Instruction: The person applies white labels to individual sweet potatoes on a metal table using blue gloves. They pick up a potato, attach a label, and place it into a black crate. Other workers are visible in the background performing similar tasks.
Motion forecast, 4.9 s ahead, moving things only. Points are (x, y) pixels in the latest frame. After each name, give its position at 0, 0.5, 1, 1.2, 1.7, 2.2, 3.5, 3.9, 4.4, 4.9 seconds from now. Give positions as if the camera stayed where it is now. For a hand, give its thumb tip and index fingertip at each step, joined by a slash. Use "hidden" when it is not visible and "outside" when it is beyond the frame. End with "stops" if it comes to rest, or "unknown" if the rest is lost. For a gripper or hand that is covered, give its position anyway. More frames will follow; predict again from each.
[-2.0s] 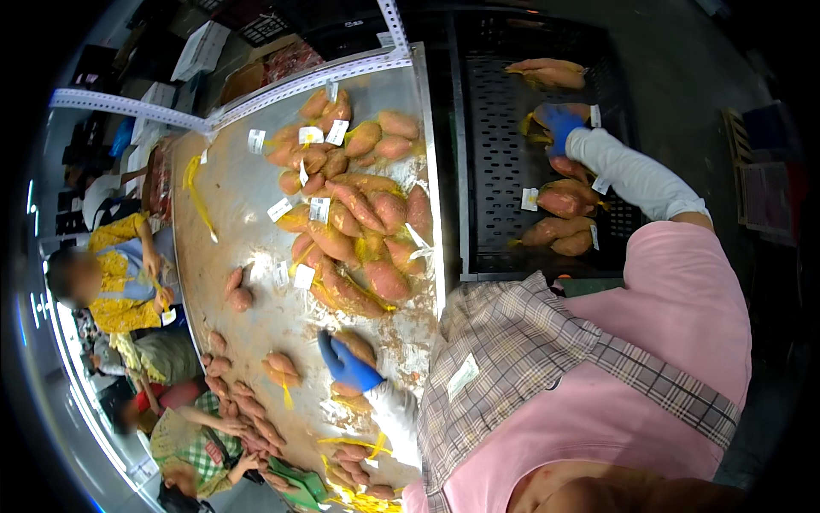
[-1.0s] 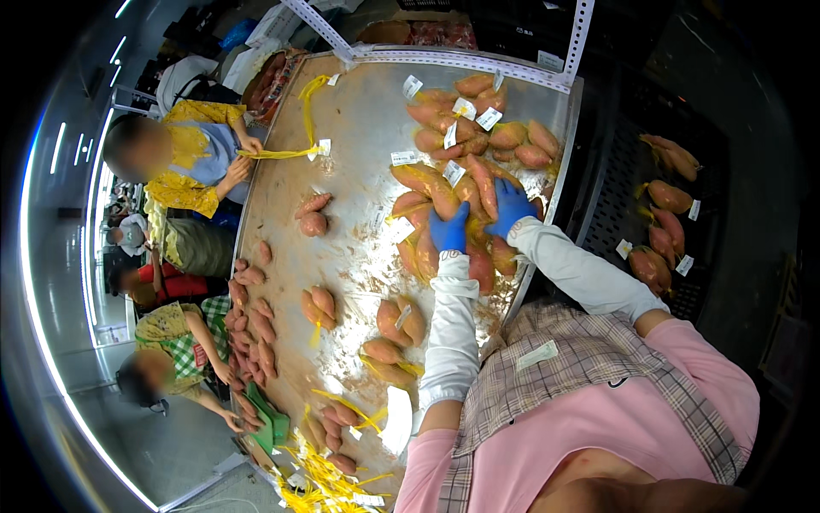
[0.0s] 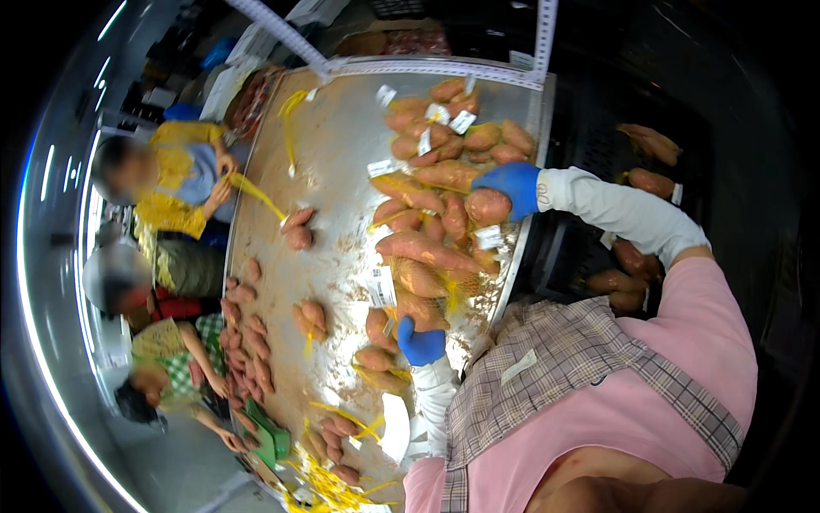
net bag of sweet potatoes: (423, 272) (621, 195) (589, 171) (586, 169) (602, 149) stops
net bag of sweet potatoes: (488, 205) (613, 123) (602, 110) (611, 110) stops
bunch of netted sweet potatoes: (500, 141) (500, 141) (500, 141) (500, 141) (487, 146) (578, 105) (599, 193) stops
net bag of long sweet potatoes: (451, 174) (451, 174) (451, 174) (451, 174) (456, 180) (459, 190) (578, 231) (592, 228) stops
net bag of sweet potatoes: (468, 263) (468, 263) (468, 263) (468, 263) (468, 263) (468, 263) (468, 263) (468, 263) (464, 263) (588, 270)
left hand: (404, 322)/(409, 291) (603, 197)/(611, 194) (575, 174)/(579, 181) (592, 176)/(594, 179) (468, 184)/(473, 187) (448, 190)/(466, 184) (597, 245)/(602, 254) (508, 263)/(504, 251) (463, 268)/(449, 261) (600, 253)/(592, 231)
right hand: (506, 215)/(484, 191) (610, 129)/(613, 111) (606, 113)/(611, 91) (561, 106)/(556, 81) (488, 166)/(483, 128) (571, 103)/(559, 99) (601, 230)/(601, 209) (595, 194)/(591, 180) (474, 256)/(481, 246) (595, 261)/(591, 253)

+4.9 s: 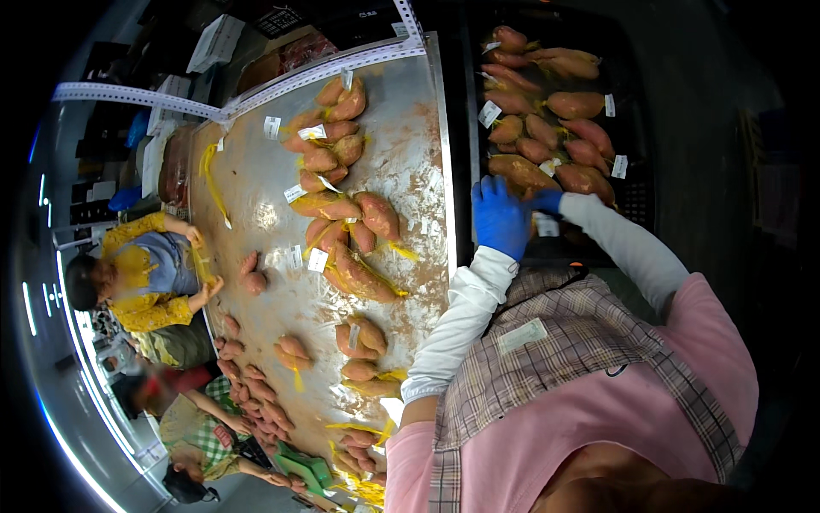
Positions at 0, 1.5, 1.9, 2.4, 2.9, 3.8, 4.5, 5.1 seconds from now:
net bag of sweet potatoes: (536, 215) (509, 239) (509, 239) hidden hidden hidden hidden hidden
net bag of sweet potatoes: (372, 221) (494, 175) (510, 213) (516, 211) stops
net bag of long sweet potatoes: (356, 273) (388, 273) (383, 296) (551, 170) (525, 175) stops
net bag of sweet potatoes: (322, 168) (322, 168) (322, 168) (322, 168) (322, 168) (322, 168) (312, 176) (416, 66)
net bag of long sweet potatoes: (325, 205) (325, 205) (325, 205) (325, 205) (325, 205) (325, 205) (342, 207) (343, 210)
left hand: (531, 201)/(513, 181) (405, 278)/(354, 280) (370, 291)/(356, 278) (542, 152)/(527, 151) (511, 173)/(514, 172) (411, 216)/(400, 203) (342, 189)/(307, 214) (342, 195)/(311, 210)
right hand: (538, 206)/(533, 198) (526, 194)/(496, 150) (525, 238)/(509, 205) (533, 214)/(522, 190) (520, 154)/(516, 120) (494, 115)/(487, 103) (328, 182)/(311, 172) (422, 58)/(419, 45)

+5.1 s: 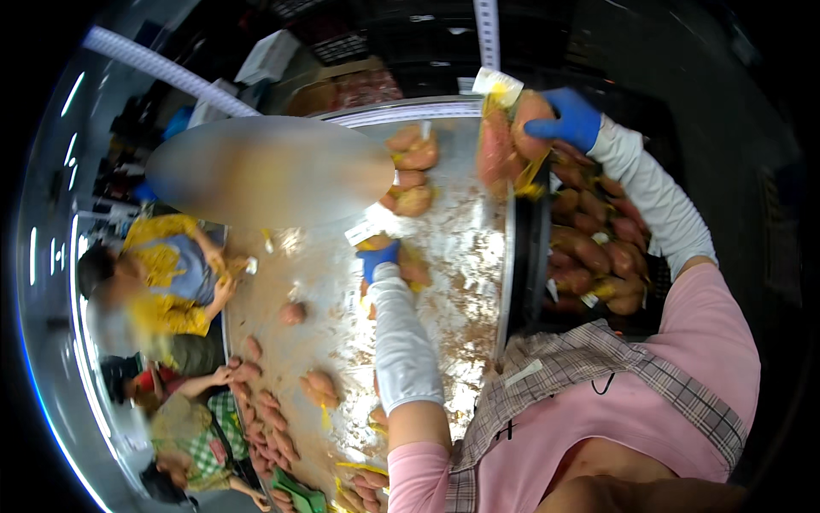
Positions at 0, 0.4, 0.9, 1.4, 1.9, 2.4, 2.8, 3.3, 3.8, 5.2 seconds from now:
net bag of sweet potatoes: (515, 139) (578, 202) (578, 206) (577, 210) (577, 210) (577, 210) (577, 210) hidden hidden hidden
net bag of long sweet potatoes: (395, 256) (404, 234) (582, 145) (568, 166) (564, 180) (581, 187) (581, 187) (581, 187) hidden hidden
net bag of sweet potatoes: (409, 195) (409, 195) (409, 195) (409, 195) (410, 201) (446, 172) (573, 130) (566, 143) (555, 139) hidden
net bag of sweet potatoes: (383, 291) (383, 291) (383, 291) (383, 291) (383, 291) (383, 291) (383, 291) (383, 291) (383, 291) (412, 286)
left hand: (397, 242)/(361, 251) (389, 223)/(391, 216) (584, 150)/(587, 147) (392, 203)/(366, 216) (395, 204)/(384, 201) (421, 201)/(407, 182) (548, 125)/(537, 103) (574, 187)/(577, 161) (576, 181)/(564, 155) (422, 282)/(392, 297)
right hand: (527, 134)/(518, 118) (574, 204)/(576, 187) (606, 141)/(590, 142) (576, 182)/(569, 158) (572, 194)/(568, 169) (578, 154)/(574, 124) (583, 155)/(573, 138) (572, 138)/(566, 124) (555, 137)/(553, 113) (485, 173)/(478, 152)

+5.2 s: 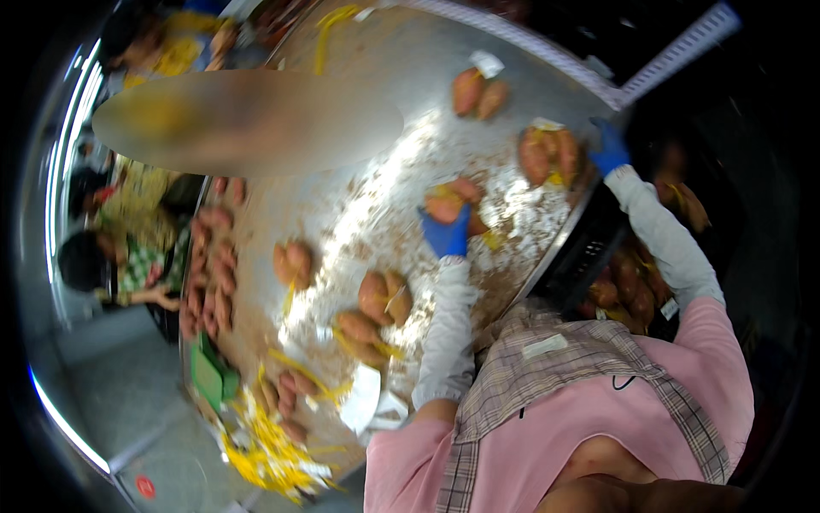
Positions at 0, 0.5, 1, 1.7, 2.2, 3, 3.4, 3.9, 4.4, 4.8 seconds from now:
net bag of sweet potatoes: (454, 204) (446, 205) (541, 184) (679, 231) (691, 240) (694, 234) stops
net bag of sweet potatoes: (548, 154) (529, 161) (694, 221) (698, 208) stops
net bag of sweet potatoes: (478, 94) (478, 94) (478, 94) (478, 94) (478, 94) (478, 94) (480, 94) (470, 97) (522, 159) (672, 269)
left hand: (469, 206)/(424, 204) (445, 204)/(432, 198) (522, 188)/(530, 173) (676, 231)/(674, 211) (683, 240)/(695, 223) (456, 175)/(444, 160) (361, 212)/(356, 199) (414, 189)/(415, 177) (498, 204)/(500, 188) (482, 218)/(482, 202)
right hand: (580, 147)/(583, 125) (534, 155)/(528, 147) (667, 223)/(694, 206) (686, 212)/(672, 214) (678, 256)/(661, 244) (609, 159)/(600, 144) (478, 113)/(505, 94) (465, 109)/(487, 87) (540, 169)/(522, 156) (668, 278)/(682, 250)

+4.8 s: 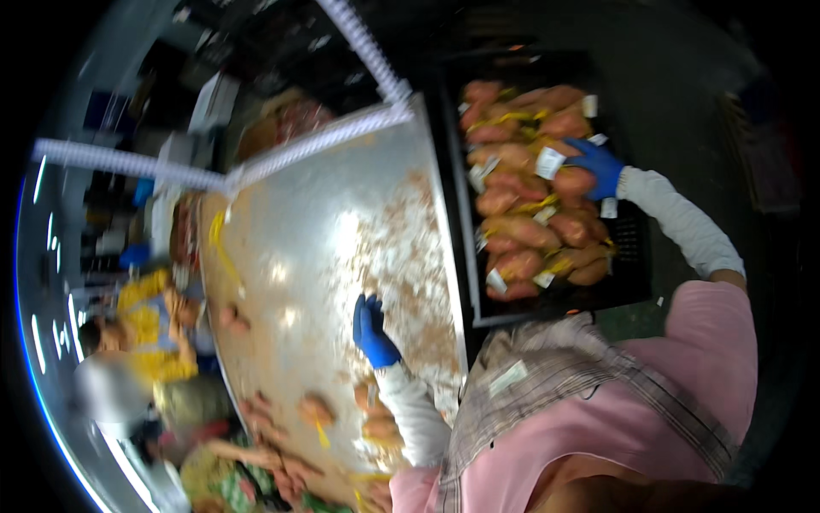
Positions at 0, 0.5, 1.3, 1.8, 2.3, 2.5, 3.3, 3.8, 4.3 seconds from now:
net bag of sweet potatoes: (373, 398) (373, 398) (372, 388) (414, 347) (588, 210) (590, 218) hidden hidden hidden
net bag of sweet potatoes: (381, 430) (381, 430) (390, 414) (390, 392) (595, 265) (599, 268) hidden hidden hidden
long white label strip: hidden (427, 468) (427, 468) (427, 468) (427, 468) (427, 468) (427, 468) (430, 468) (411, 447)
left hand: (363, 312)/(362, 298) (368, 451)/(365, 449) (397, 410)/(389, 412) (390, 408)/(372, 383) (573, 272)/(583, 238) (592, 269)/(600, 245) (577, 267)/(568, 252) (454, 492)/(443, 492) (435, 480)/(433, 472)
right hand: (579, 187)/(565, 152) (510, 184)/(492, 168) (381, 395)/(369, 368) (429, 369)/(414, 317) (583, 222)/(568, 202) (630, 193)/(626, 167) (454, 256)/(430, 246) (429, 436)/(410, 450) (358, 417)/(349, 407)

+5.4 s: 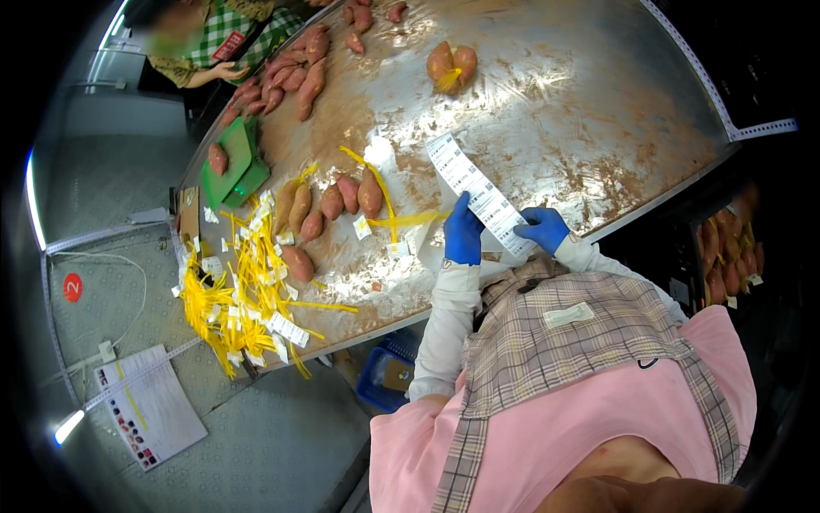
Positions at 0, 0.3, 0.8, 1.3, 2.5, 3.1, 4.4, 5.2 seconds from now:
long white label strip: (480, 195) (478, 199) (486, 202) (478, 209) (507, 192) hidden (710, 129) (709, 130)
left hand: (464, 197)/(478, 190) (480, 204)/(484, 200) (505, 231)/(504, 227) (455, 197)/(465, 189) (489, 228)/(492, 221) (414, 235)/(400, 227) (427, 234)/(408, 230) (461, 172)/(447, 160)
right hand: (516, 231)/(513, 224) (515, 222)/(510, 215) (489, 190)/(485, 185) (496, 224)/(498, 213) (523, 147)/(518, 147) unknown

